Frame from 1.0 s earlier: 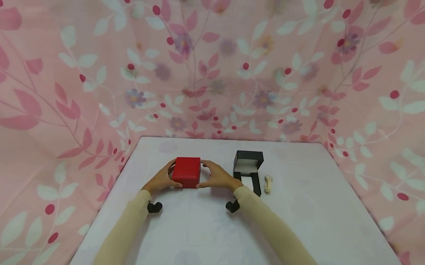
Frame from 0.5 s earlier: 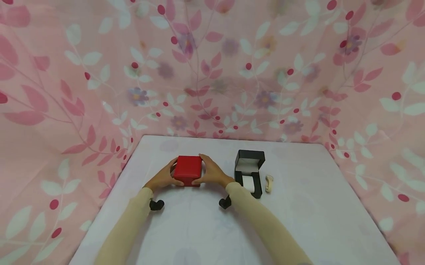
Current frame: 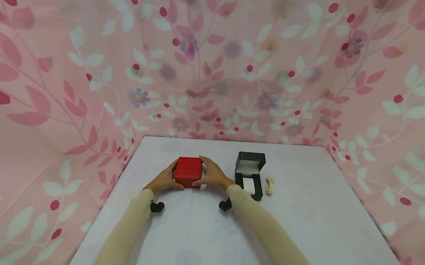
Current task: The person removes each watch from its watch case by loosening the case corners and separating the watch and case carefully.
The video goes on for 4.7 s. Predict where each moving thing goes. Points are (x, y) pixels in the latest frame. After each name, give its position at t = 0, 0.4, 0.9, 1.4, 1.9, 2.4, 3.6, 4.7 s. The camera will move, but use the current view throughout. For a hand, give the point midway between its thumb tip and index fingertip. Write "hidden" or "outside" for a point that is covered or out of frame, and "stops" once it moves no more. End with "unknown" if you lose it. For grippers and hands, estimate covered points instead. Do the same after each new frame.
right hand: (194, 170) (194, 167) (194, 162) (201, 156) (202, 158) (200, 161) stops

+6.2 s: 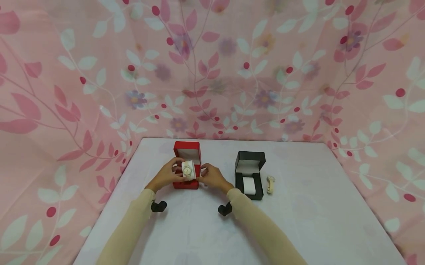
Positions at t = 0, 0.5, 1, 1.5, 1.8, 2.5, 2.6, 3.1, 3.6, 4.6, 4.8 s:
cream wristwatch: (187, 171) (187, 168) (192, 172) (195, 178) (196, 177) (196, 178) (196, 178) (196, 178) (196, 177) (200, 175) (203, 172)
white watch cushion: (189, 170) (189, 168) (193, 173) (194, 178) stops
left hand: (184, 170) (185, 169) (189, 173) (191, 177) (191, 178) stops
right hand: (196, 174) (190, 172) (187, 174) (192, 180) (192, 180) (193, 180) (192, 181) (194, 182) (192, 182) (195, 175) (196, 173)

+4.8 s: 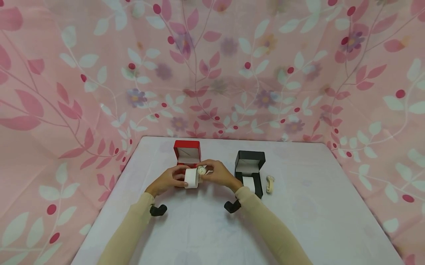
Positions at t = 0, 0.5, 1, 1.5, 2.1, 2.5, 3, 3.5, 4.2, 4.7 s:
cream wristwatch: (203, 172) (206, 171) (210, 169) (211, 175) (213, 176) (209, 177) (216, 172) (211, 176) (213, 171) (213, 171)
right hand: (196, 172) (201, 171) (205, 169) (208, 173) (211, 174) (211, 172) (210, 170) (207, 175) (210, 173) (210, 172)

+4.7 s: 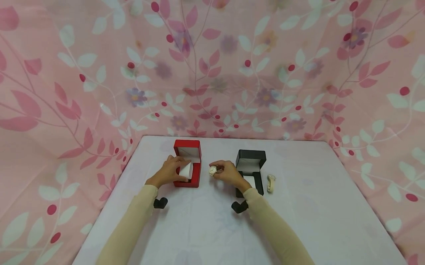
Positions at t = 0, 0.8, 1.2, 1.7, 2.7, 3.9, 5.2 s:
cream wristwatch: (213, 171) (214, 174) (215, 174) (215, 176) (213, 180) (217, 179) (219, 181)
left hand: (188, 172) (188, 174) (188, 175) (199, 174) (212, 186) (214, 182) (216, 178)

